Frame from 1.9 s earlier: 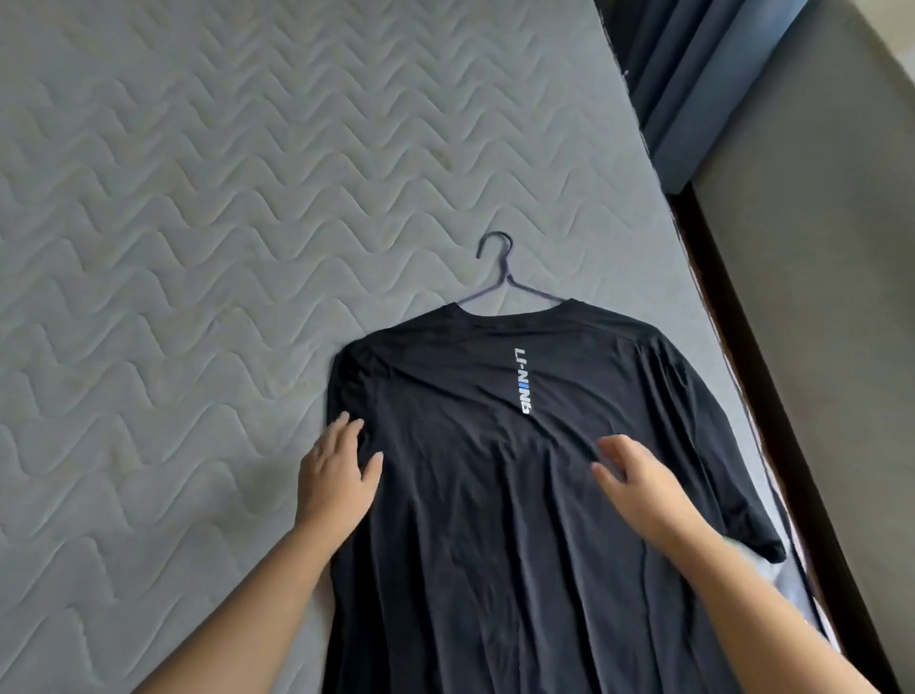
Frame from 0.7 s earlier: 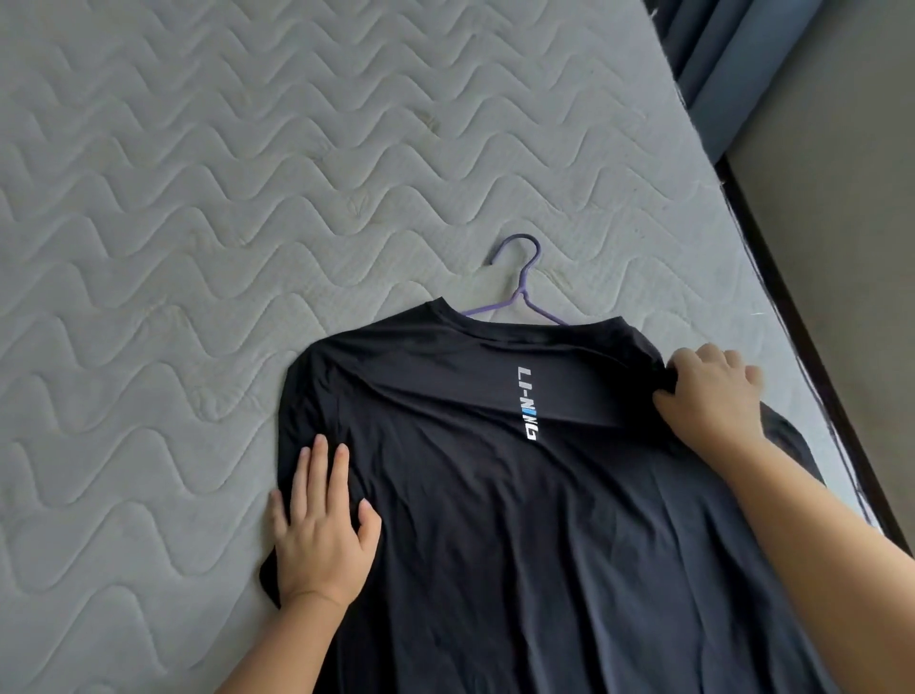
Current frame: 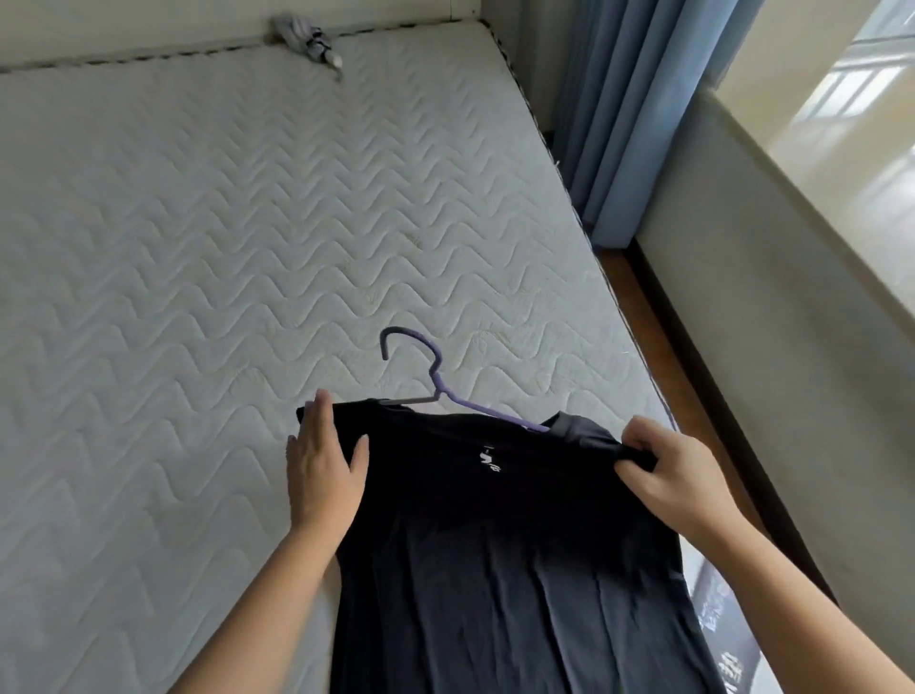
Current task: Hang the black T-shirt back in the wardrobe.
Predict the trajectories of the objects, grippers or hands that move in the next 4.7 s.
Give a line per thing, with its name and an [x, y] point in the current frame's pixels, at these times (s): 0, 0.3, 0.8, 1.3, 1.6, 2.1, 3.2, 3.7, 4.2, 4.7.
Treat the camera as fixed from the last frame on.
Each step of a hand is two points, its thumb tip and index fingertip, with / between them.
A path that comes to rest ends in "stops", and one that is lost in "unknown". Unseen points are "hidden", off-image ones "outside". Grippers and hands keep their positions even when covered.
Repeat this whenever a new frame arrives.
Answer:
black T-shirt on purple hanger: [508, 558] [534, 653] outside hidden hidden hidden hidden hidden hidden hidden
left hand: [358, 441]/[322, 398] [306, 447]/[307, 451] outside unknown
right hand: [627, 468]/[637, 463] [710, 516]/[728, 516] outside/[463, 616] unknown

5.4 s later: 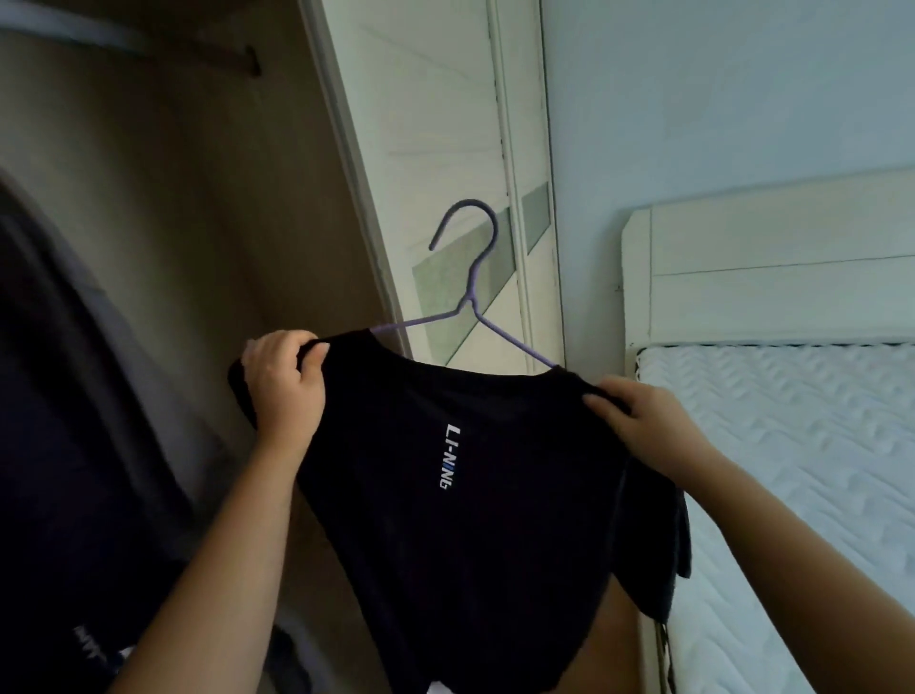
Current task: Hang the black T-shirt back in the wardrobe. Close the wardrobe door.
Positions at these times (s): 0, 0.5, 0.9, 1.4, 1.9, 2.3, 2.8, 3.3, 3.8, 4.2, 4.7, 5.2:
black T-shirt on purple hanger: [479, 537] [296, 392] [72, 329] [101, 211] [197, 253] [216, 262] [234, 274] [257, 277] [276, 293] stops
white sliding wardrobe door: [436, 186] [436, 186] [436, 186] [436, 186] [436, 186] [436, 186] [436, 186] [436, 186] [436, 186] [438, 240] [447, 261] [388, 308]
left hand: [317, 341]/[311, 345] [103, 177]/[104, 183] outside outside [45, 194]/outside [71, 201]/[4, 139] [75, 209]/[8, 146] [107, 220]/[32, 135] [175, 308]/[93, 250] [180, 360]/[107, 320] [210, 415]/[146, 371] [191, 488]/[154, 465]
right hand: [584, 395]/[581, 407] [456, 256]/[448, 282] [263, 182]/[257, 217] [137, 81]/[135, 81] [150, 153]/[146, 167] [149, 145]/[147, 162] [179, 156]/[190, 166] [200, 184]/[200, 166] [342, 287]/[338, 269] [384, 311]/[404, 274] [384, 331]/[414, 307] [308, 389]/[356, 359]

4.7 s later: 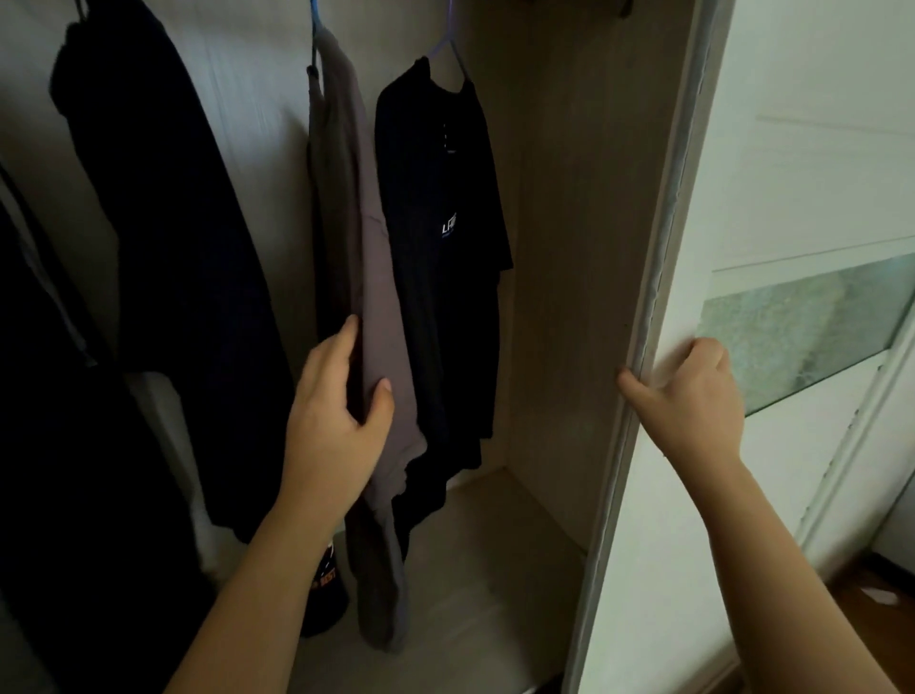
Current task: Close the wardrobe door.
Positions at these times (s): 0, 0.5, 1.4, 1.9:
white sliding wardrobe door: [786, 315] [590, 396] [117, 440] outside
left hand: [387, 379]/[355, 311] [325, 452]/[315, 407] outside unknown
right hand: [623, 367]/[684, 352] [487, 403]/[563, 392] outside/[62, 574] outside

